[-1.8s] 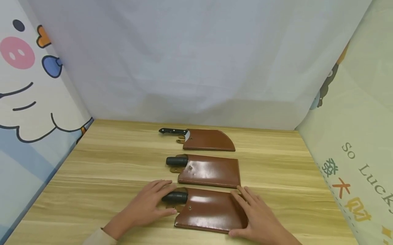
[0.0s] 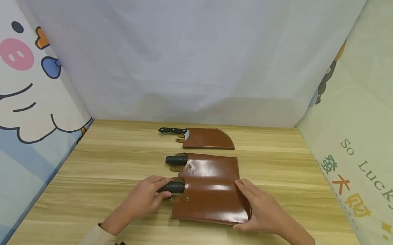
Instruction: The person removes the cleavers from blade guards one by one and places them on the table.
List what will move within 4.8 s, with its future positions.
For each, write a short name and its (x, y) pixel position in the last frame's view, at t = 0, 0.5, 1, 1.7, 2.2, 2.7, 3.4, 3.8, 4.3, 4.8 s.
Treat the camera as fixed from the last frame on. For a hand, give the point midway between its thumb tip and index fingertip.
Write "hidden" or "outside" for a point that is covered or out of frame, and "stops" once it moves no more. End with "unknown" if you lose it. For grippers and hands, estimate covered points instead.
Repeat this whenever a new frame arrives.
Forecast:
black cleaver with ribbed handle: (179, 187) (179, 188) (178, 191) (176, 192) (174, 192) (171, 192) (168, 193) (165, 193) (163, 192) (156, 191)
large brown leather blade guard: (212, 201) (216, 201) (219, 202) (221, 204) (225, 204) (228, 203) (233, 204) (237, 203) (240, 204) (245, 207)
left hand: (171, 183) (167, 182) (160, 181) (159, 181) (156, 181) (152, 180) (147, 180) (143, 179) (139, 178) (129, 178)
right hand: (230, 198) (233, 197) (237, 198) (239, 201) (242, 201) (245, 201) (249, 201) (252, 202) (256, 203) (260, 205)

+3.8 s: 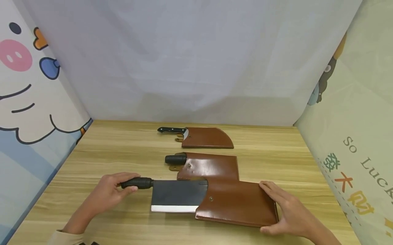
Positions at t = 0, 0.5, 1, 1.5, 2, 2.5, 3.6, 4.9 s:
black cleaver with ribbed handle: (165, 193) (163, 192) (155, 191) (147, 199) (147, 208) stops
large brown leather blade guard: (237, 203) (241, 204) (245, 207) (252, 210) (252, 215) stops
left hand: (142, 179) (138, 177) (128, 177) (121, 184) (123, 190) (126, 191) (136, 169) (179, 158)
right hand: (252, 201) (257, 202) (261, 204) (267, 208) (268, 212) (266, 212) (258, 189) (219, 168)

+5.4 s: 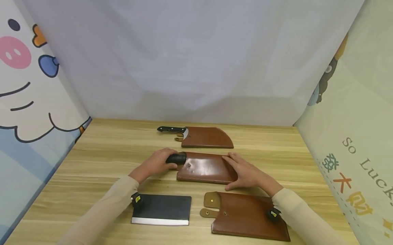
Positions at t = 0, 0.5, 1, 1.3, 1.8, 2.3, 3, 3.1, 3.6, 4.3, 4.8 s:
smaller black cleaver: (181, 159) (181, 159) (182, 154) (181, 151) (179, 148) (179, 149) (181, 151) (181, 151) (179, 154) (176, 155) (173, 156)
rectangular brown leather blade guard: (209, 168) (208, 169) (210, 165) (210, 162) (209, 158) (209, 161) (211, 162) (212, 162) (216, 162) (221, 162) (225, 163)
left hand: (177, 157) (177, 156) (177, 153) (176, 151) (173, 148) (172, 148) (169, 148) (169, 149) (164, 148) (159, 147) (153, 147)
right hand: (220, 168) (220, 168) (225, 164) (225, 162) (225, 158) (224, 160) (225, 161) (226, 162) (230, 162) (235, 162) (239, 163)

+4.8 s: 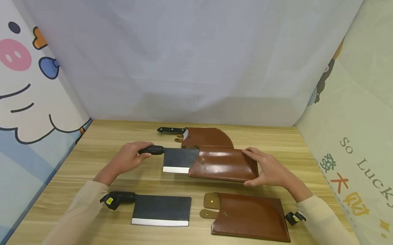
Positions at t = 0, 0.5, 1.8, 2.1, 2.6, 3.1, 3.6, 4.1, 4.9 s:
smaller black cleaver: (173, 157) (168, 157) (156, 158) (156, 162) (156, 166) (155, 168) stops
rectangular brown leather blade guard: (224, 163) (229, 165) (243, 167) (243, 170) (243, 172) (244, 174) (242, 174) stops
left hand: (153, 148) (146, 148) (132, 149) (133, 152) (132, 155) (133, 157) (135, 161) (147, 146) (167, 128)
right hand: (238, 164) (243, 165) (257, 168) (256, 170) (255, 171) (255, 172) (254, 170) (245, 153) (217, 137)

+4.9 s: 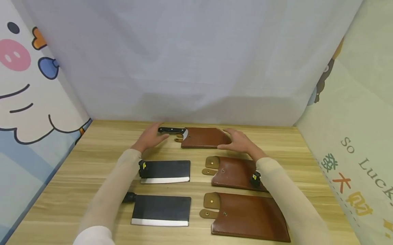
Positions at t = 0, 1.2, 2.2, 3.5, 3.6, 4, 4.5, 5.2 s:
curved brown leather blade guard: (206, 138) (206, 139) (207, 135) (215, 137) (215, 137) (219, 137) (223, 137) (228, 137)
left hand: (166, 128) (167, 130) (167, 125) (162, 127) (160, 127) (156, 126) (153, 126) (147, 125)
right hand: (217, 137) (212, 140) (217, 137) (225, 139) (226, 139) (229, 139) (232, 139) (238, 140)

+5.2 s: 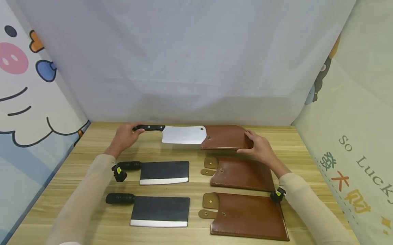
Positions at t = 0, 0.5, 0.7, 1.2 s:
silver cleaver with riveted handle: (172, 133) (167, 132) (164, 133) (162, 140)
curved brown leather blade guard: (226, 137) (232, 138) (235, 139) (237, 141)
left hand: (145, 126) (138, 127) (135, 128) (133, 132)
right hand: (236, 140) (243, 140) (245, 141) (248, 143)

